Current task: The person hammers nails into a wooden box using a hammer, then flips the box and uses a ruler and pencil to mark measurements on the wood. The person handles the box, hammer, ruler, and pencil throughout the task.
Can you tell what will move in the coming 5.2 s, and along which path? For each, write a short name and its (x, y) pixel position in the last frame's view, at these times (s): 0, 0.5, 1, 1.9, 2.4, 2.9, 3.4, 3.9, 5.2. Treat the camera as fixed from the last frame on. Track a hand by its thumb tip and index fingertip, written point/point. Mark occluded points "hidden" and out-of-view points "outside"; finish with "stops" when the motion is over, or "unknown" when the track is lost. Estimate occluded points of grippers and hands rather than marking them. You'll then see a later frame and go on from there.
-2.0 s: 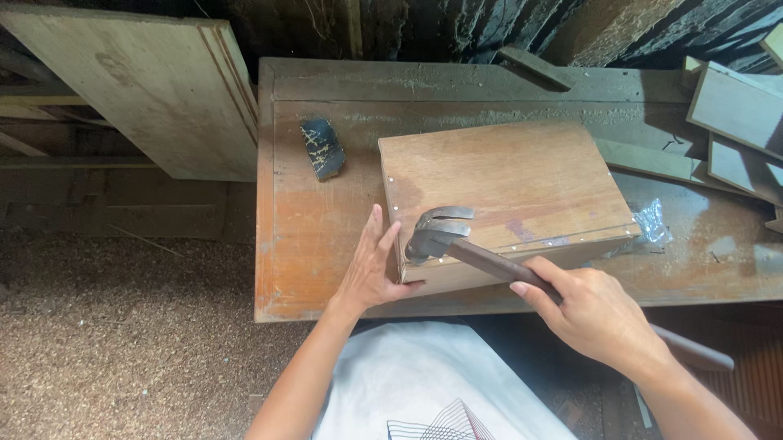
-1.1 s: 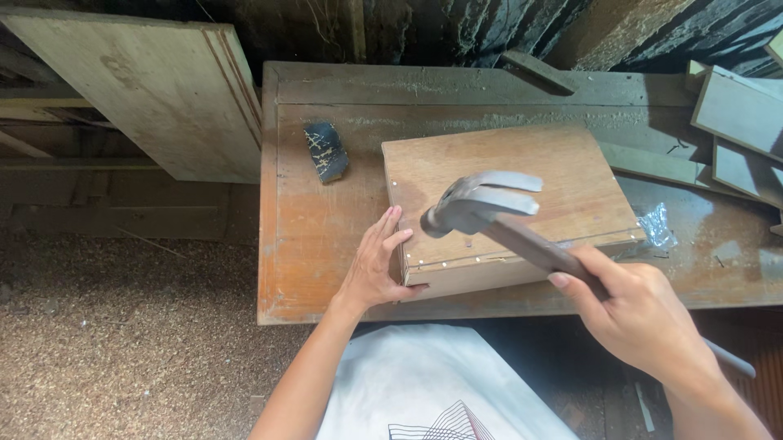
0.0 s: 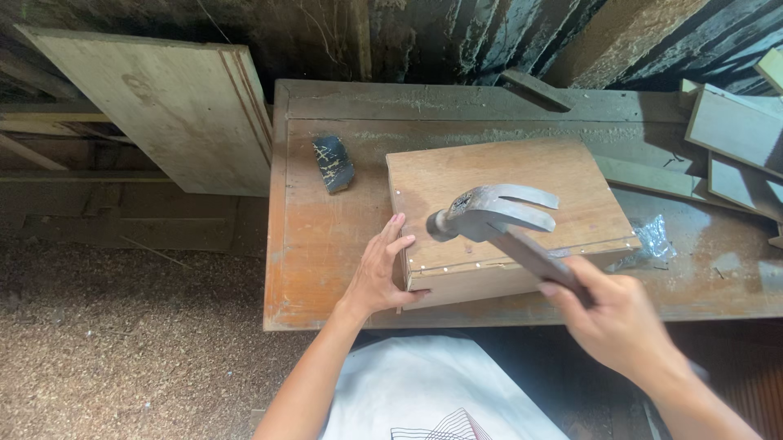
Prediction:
claw hammer with long brown handle: (546, 264) (550, 254) (547, 257) (540, 278) (536, 276) (540, 281) (546, 282) (533, 295) (513, 305)
right hand: (544, 289)/(543, 281) (548, 277)/(550, 264) (546, 280)/(543, 270) (539, 301)/(545, 280) (538, 297)/(546, 281) (542, 301)/(555, 289) (543, 302)/(557, 292) (532, 314)/(546, 296) (511, 322)/(530, 306)

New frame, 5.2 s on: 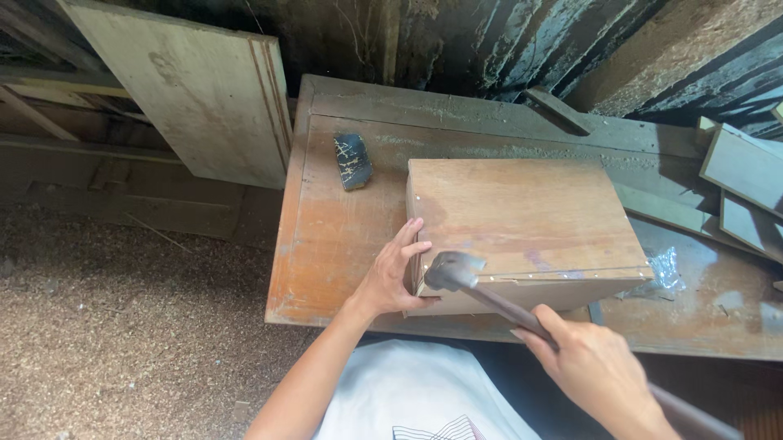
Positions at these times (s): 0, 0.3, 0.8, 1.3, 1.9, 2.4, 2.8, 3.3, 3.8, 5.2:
claw hammer with long brown handle: (524, 318) (560, 304) (563, 300) (534, 311) (556, 299) (535, 289) (513, 284) (536, 276) (533, 268) (508, 291)
right hand: (520, 335)/(540, 321) (548, 319)/(561, 312) (553, 317)/(565, 309) (533, 331)/(545, 313) (548, 314)/(559, 306) (533, 304)/(547, 302) (502, 292)/(502, 272) (523, 283)/(527, 256) (528, 280)/(525, 263) (502, 299)/(507, 287)

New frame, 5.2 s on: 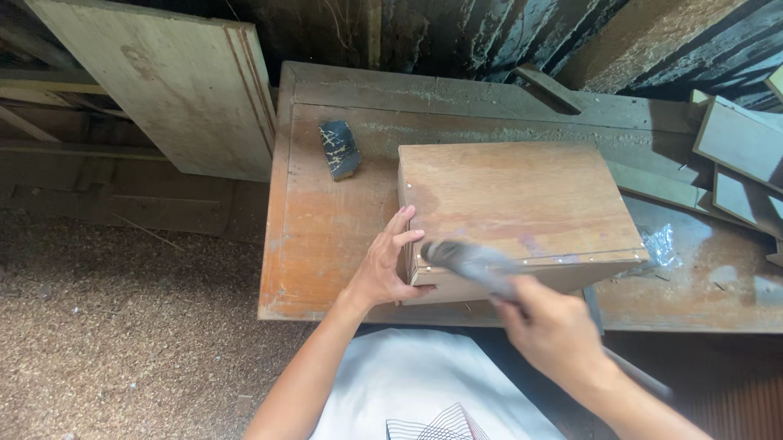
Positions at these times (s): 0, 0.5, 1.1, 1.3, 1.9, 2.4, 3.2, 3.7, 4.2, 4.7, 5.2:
claw hammer with long brown handle: (504, 287) (525, 271) (535, 266) (509, 292) (499, 277) (513, 273) (503, 291) (503, 288) (523, 286) (531, 284) (531, 288)
right hand: (498, 296)/(503, 284) (508, 278)/(518, 265) (514, 273)/(513, 254) (497, 303)/(503, 286) (486, 284)/(493, 271) (503, 284)/(514, 271) (490, 302)/(505, 294) (488, 296)/(499, 288) (505, 292)/(514, 277) (517, 292)/(522, 278) (515, 299)/(525, 282)

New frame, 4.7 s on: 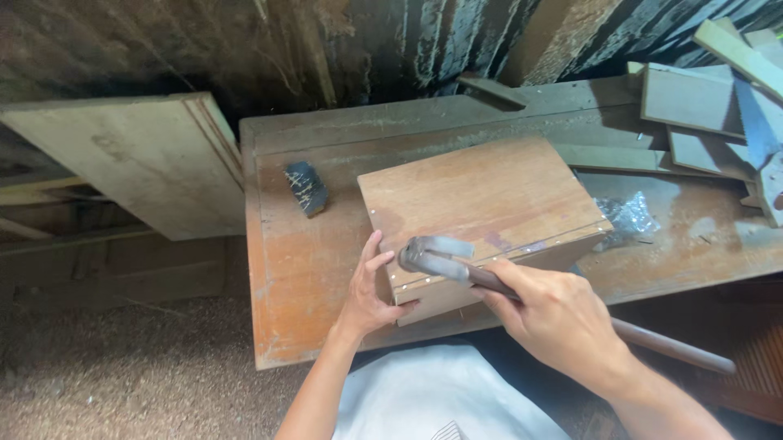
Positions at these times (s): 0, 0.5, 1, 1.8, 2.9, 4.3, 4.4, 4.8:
claw hammer with long brown handle: (497, 284) (495, 287) (482, 281) (506, 278) (496, 280) (508, 268) (513, 269) (544, 277)
plywood box: (480, 220) (479, 218) (478, 220) (480, 215) (478, 219) (494, 205) (497, 202) (499, 213)
left hand: (417, 303)/(391, 253) (416, 302)/(392, 251) (417, 304)/(391, 253) (418, 307)/(392, 255) (420, 309)/(393, 256) (420, 276)/(401, 244) (429, 275)/(401, 243) (461, 275)/(417, 235)
right hand: (485, 294)/(488, 279) (483, 302)/(489, 283) (475, 293)/(488, 281) (484, 287)/(502, 275) (481, 291)/(496, 272) (491, 273)/(496, 276) (496, 275)/(499, 283) (529, 282)/(527, 294)

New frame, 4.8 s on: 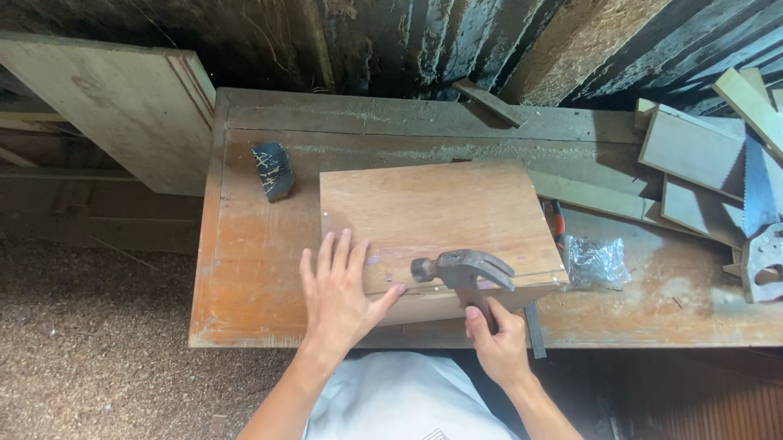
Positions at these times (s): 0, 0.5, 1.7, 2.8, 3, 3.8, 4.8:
claw hammer with long brown handle: (481, 308) (503, 340) (575, 358) (629, 319) (618, 309) (642, 342) (642, 342)
plywood box: (438, 236) (430, 248) (476, 254) (477, 268) (477, 268) (477, 268) (462, 279)
left hand: (399, 290)/(362, 241) (408, 287)/(387, 246) (434, 288)/(409, 246) (565, 322)/(550, 293) (556, 321)/(542, 298) (491, 334)/(486, 329) (360, 329)/(357, 330)
right hand: (469, 308)/(468, 320) (492, 332)/(484, 332) (548, 352)/(547, 356) (599, 319)/(604, 332) (591, 314)/(594, 321) (562, 310)/(580, 289) (558, 284)/(550, 276)

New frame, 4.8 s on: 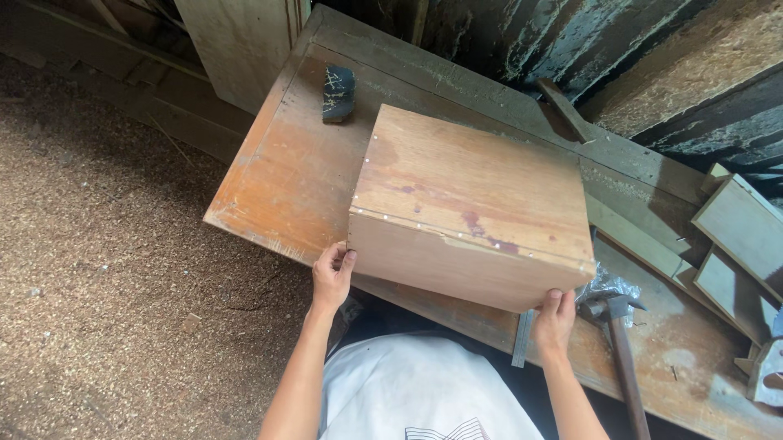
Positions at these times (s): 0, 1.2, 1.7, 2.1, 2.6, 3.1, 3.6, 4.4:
plywood box: (471, 208) (495, 223) (495, 225) (494, 224) (494, 229) (484, 229) (487, 247) (463, 203)
left hand: (354, 251)/(350, 255) (372, 281)/(372, 276) (372, 274)/(366, 278) (355, 229)/(352, 213) (383, 210)/(364, 166) (375, 231)/(352, 196) (364, 261)/(340, 225) (350, 268)/(321, 247)
right hand: (555, 289)/(550, 284) (598, 243)/(600, 242) (599, 254)/(591, 242) (553, 269)/(544, 260) (515, 279)/(494, 275) (532, 267)/(513, 261) (525, 285)/(505, 278) (513, 214)/(490, 209)

